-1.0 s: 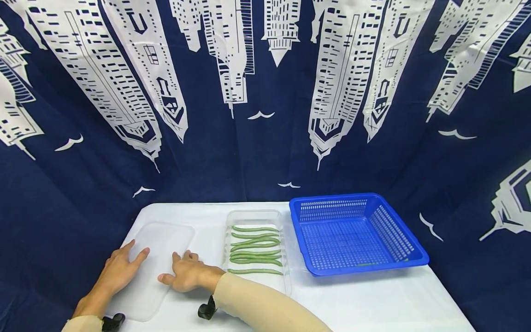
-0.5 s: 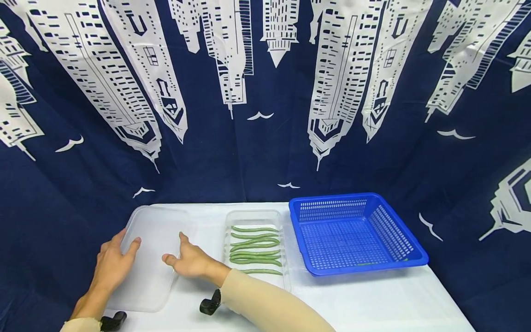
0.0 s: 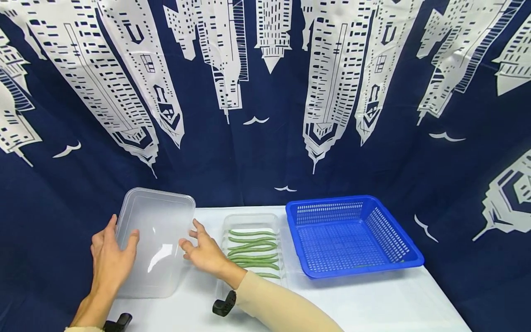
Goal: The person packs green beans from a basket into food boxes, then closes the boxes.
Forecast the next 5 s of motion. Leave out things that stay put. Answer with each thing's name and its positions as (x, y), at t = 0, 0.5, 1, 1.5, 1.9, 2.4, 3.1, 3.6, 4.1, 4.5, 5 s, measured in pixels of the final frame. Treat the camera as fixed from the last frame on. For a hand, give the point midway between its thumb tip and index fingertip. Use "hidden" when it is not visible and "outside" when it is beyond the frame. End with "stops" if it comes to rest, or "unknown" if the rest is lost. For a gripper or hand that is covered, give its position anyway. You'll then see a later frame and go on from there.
translucent plastic lid: (153, 242) (172, 222) (198, 218) (217, 223) (230, 232) (244, 242) (250, 254) stops
left hand: (129, 223) (145, 213) (165, 217) (186, 229) (205, 241) (222, 255) (232, 266) (232, 272) (233, 271) (238, 244) (242, 223)
right hand: (193, 229) (218, 212) (245, 212) (254, 223) (266, 226) (276, 242) (280, 255) (282, 262) (280, 263) (275, 244) (271, 222)

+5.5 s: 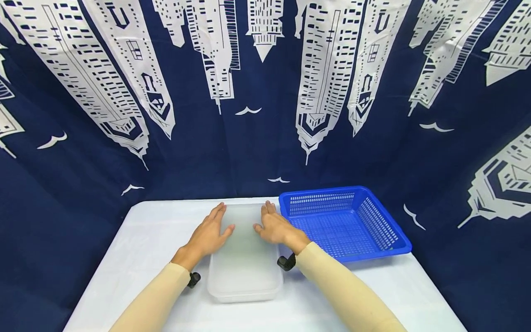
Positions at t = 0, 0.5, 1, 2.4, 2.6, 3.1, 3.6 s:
left hand: (235, 215) (235, 227) (237, 244) (238, 247) (239, 247) (238, 242) unknown
right hand: (265, 214) (266, 236) (270, 248) (270, 249) stops

